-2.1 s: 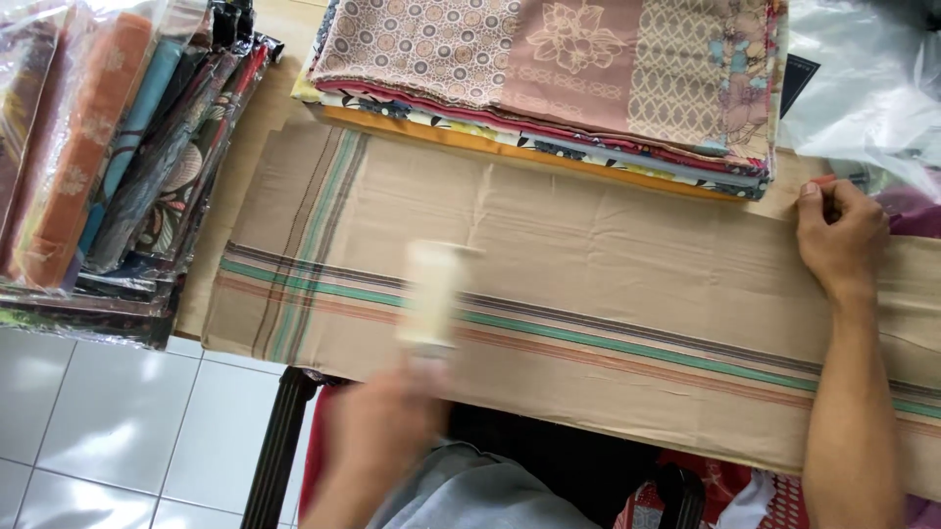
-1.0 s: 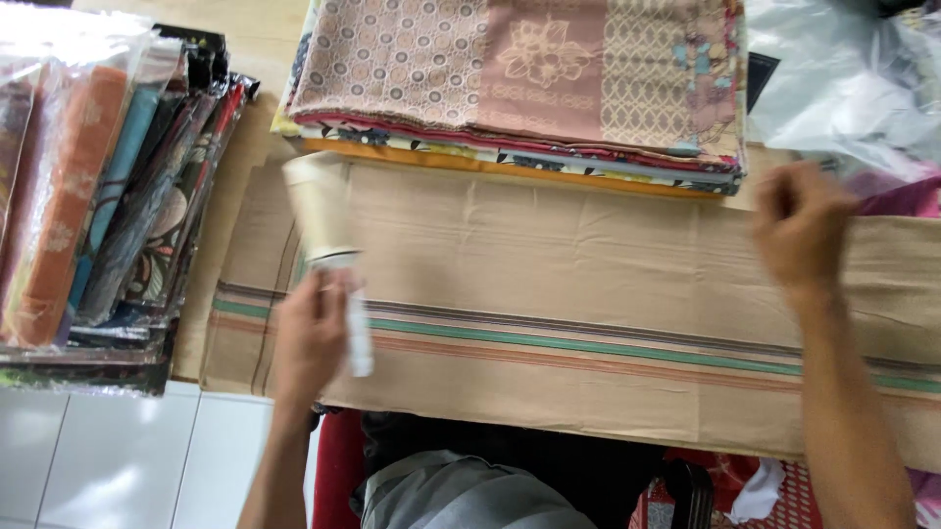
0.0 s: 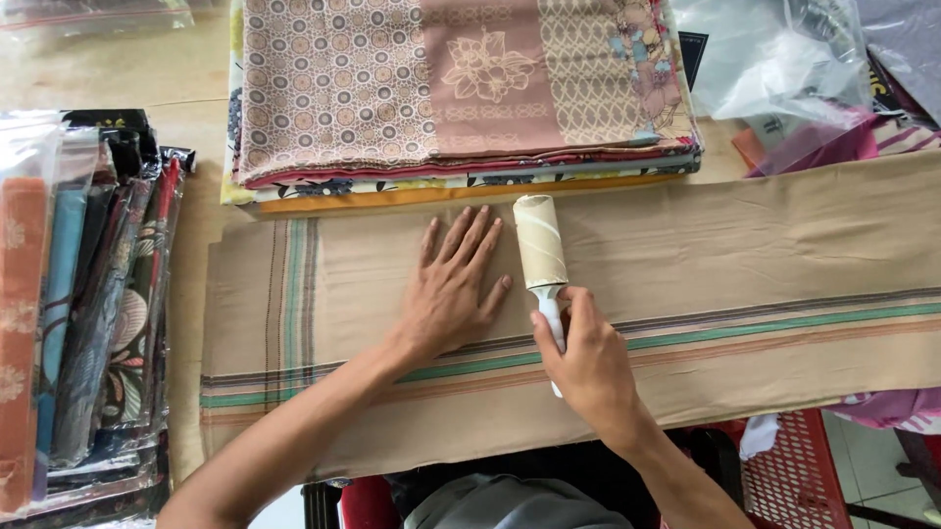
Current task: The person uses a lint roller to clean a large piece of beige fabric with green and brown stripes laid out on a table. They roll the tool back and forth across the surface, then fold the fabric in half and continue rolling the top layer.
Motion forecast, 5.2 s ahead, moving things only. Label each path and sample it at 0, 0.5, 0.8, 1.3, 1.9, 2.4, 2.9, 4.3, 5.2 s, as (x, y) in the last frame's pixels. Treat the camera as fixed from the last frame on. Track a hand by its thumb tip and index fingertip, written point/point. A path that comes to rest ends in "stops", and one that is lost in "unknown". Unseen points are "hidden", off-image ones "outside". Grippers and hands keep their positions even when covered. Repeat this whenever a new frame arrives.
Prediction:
lint roller with white handle: (544, 267) (740, 241) (683, 260) (776, 235) (685, 294) (599, 362) (824, 302) (825, 339) (718, 385)
left hand: (509, 282)/(502, 223) (502, 276)/(493, 212) (502, 274)/(494, 212) (519, 305)/(517, 231) (534, 330)/(535, 250) (552, 365)/(554, 275) (551, 367)/(558, 280) (548, 384)/(570, 302) (555, 408)/(579, 305)
right hand: (538, 313)/(559, 297) (734, 283)/(752, 285) (685, 312)/(707, 303) (768, 274)/(787, 279) (689, 350)/(709, 341) (623, 424)/(639, 403) (809, 348)/(827, 360) (804, 382)/(827, 395) (717, 444)/(746, 429)

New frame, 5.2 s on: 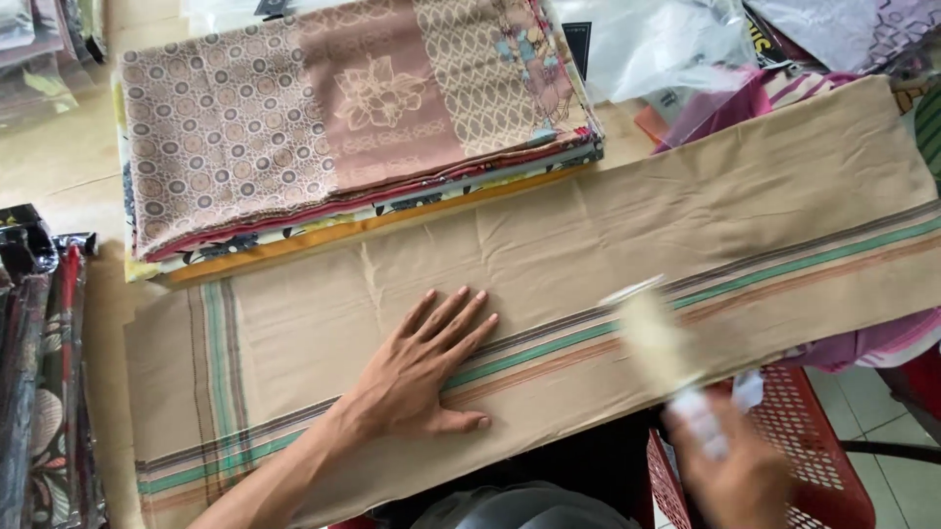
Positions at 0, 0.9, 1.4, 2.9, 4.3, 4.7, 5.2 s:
lint roller with white handle: (666, 363) (595, 407) (594, 384) (502, 254) (566, 289) (645, 261) (785, 268)
left hand: (492, 424)/(498, 316) (492, 423)/(498, 317) (487, 375)/(486, 298) (407, 293)/(400, 246) (402, 291)/(395, 240) (457, 344)/(443, 273) (463, 348)/(451, 274)
right hand: (673, 423)/(700, 402) (629, 462)/(640, 423) (618, 445)/(641, 418) (509, 307)/(526, 299) (594, 341)/(610, 322) (657, 326)/(682, 314) (776, 322)/(796, 326)

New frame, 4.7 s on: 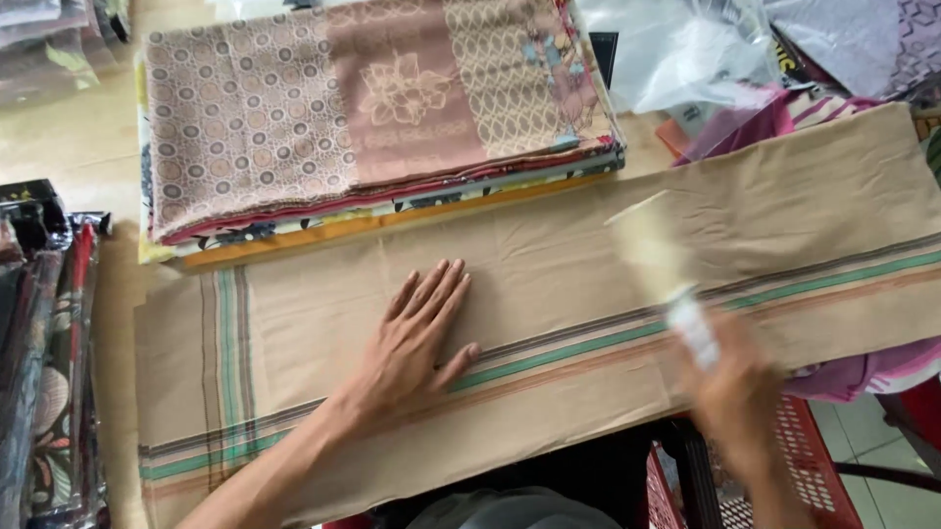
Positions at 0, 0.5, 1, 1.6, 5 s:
lint roller with white handle: (666, 275) (806, 290) (795, 348) (630, 68) (645, 57)
beige striped fabric: (551, 314) (551, 314) (551, 314) (559, 316) (366, 359)
left hand: (478, 346)/(469, 274) (483, 351)/(476, 276) (467, 305)/(450, 237) (434, 264)/(445, 250) unknown
right hand: (675, 340)/(701, 329) (794, 343)/(813, 349) (793, 405)/(812, 400) (677, 113)/(688, 107) (782, 362)/(729, 316)

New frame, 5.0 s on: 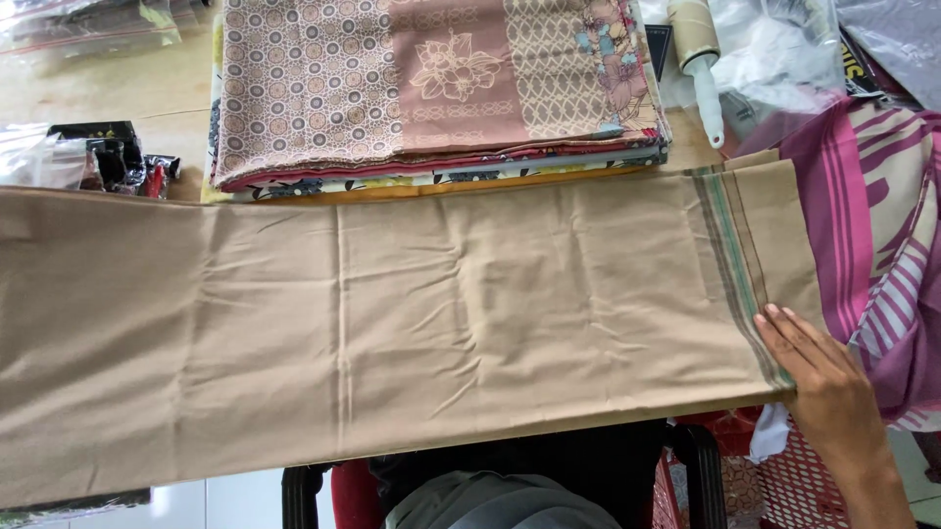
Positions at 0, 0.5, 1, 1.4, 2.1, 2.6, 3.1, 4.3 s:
beige striped fabric: (390, 320) (389, 329) (393, 332) (399, 329) stops
right hand: (811, 374)/(759, 320) (786, 387)/(756, 330) (794, 424)/(774, 340) (575, 341)/(579, 278) (712, 196)/(719, 180) (713, 185)/(729, 183) (710, 183)/(723, 182) (704, 169)/(721, 172)

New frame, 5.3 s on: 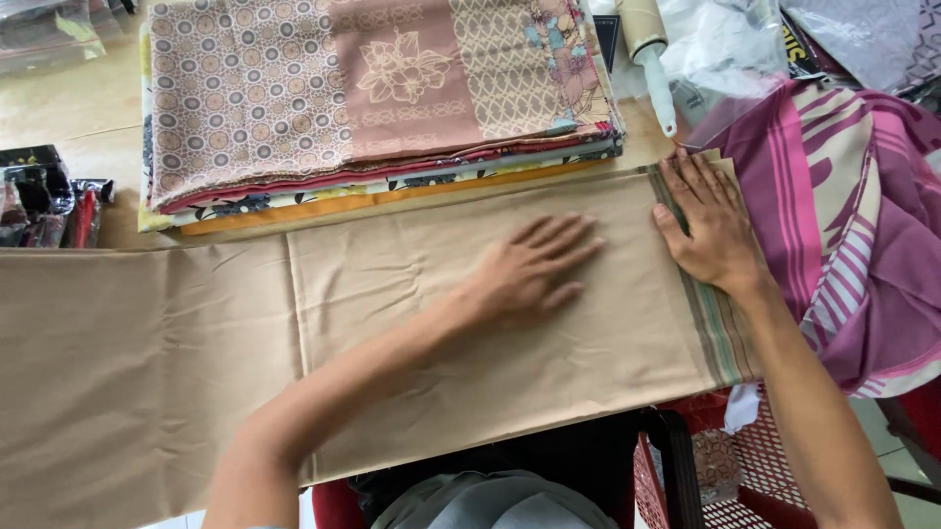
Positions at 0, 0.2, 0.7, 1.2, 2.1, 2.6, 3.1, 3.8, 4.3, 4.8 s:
lint roller with white handle: (645, 40) (645, 40) (645, 40) (645, 40) (636, 41) (632, 35) (595, 124) (519, 273) (497, 276) (494, 273)
left hand: (576, 288)/(598, 244) (477, 285)/(490, 232) (395, 354)/(398, 292) (328, 337)/(301, 279) (469, 241)/(465, 219) (467, 239)/(459, 221) (466, 233)/(464, 213) (460, 237)/(462, 218) (451, 232)/(458, 206) (451, 233)/(455, 214)
right hand: (655, 209)/(662, 162) (657, 210)/(665, 162) (547, 311)/(540, 251) (624, 295)/(638, 247) (630, 132)/(653, 100) (634, 68)/(659, 71) (604, 166)/(617, 176) (548, 329)/(560, 302) (540, 332)/(556, 296) (539, 332)/(550, 287)

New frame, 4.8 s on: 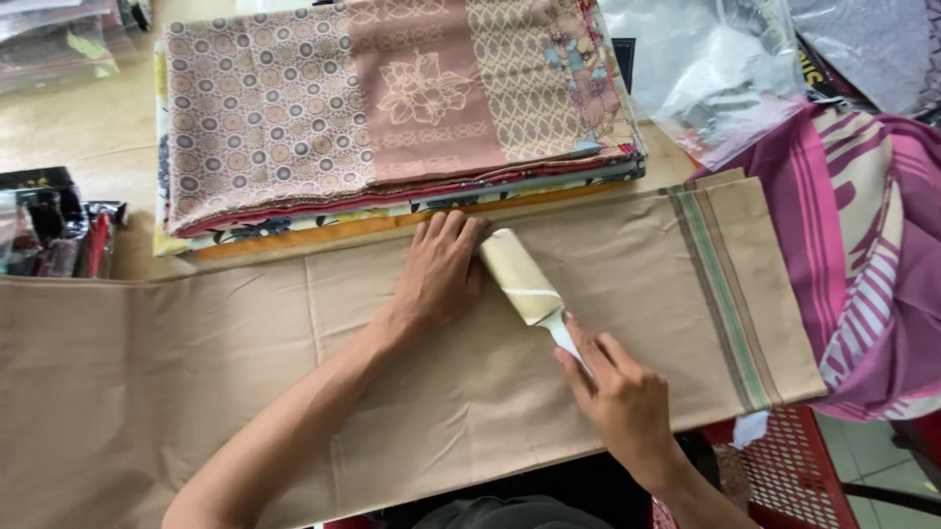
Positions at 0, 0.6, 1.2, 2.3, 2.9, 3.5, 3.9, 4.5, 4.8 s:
lint roller with white handle: (531, 295) (550, 331) (563, 348) (632, 381) (691, 382) (722, 385) (607, 457) (637, 436) (814, 355)
left hand: (479, 252)/(483, 232) (473, 254)/(480, 232) (515, 282)/(511, 223) (548, 369)/(545, 276) (536, 358)/(545, 299) (549, 441)/(558, 316) (546, 453)/(560, 323) (547, 464)/(560, 320) (554, 413)/(562, 318)
right hand: (570, 353)/(581, 307) (596, 384)/(608, 350) (603, 407)/(612, 373) (660, 447)/(673, 438) (714, 453)/(722, 447) (740, 454)/(753, 446) (648, 512)/(658, 485) (680, 494)/(686, 454) (791, 420)/(819, 403)

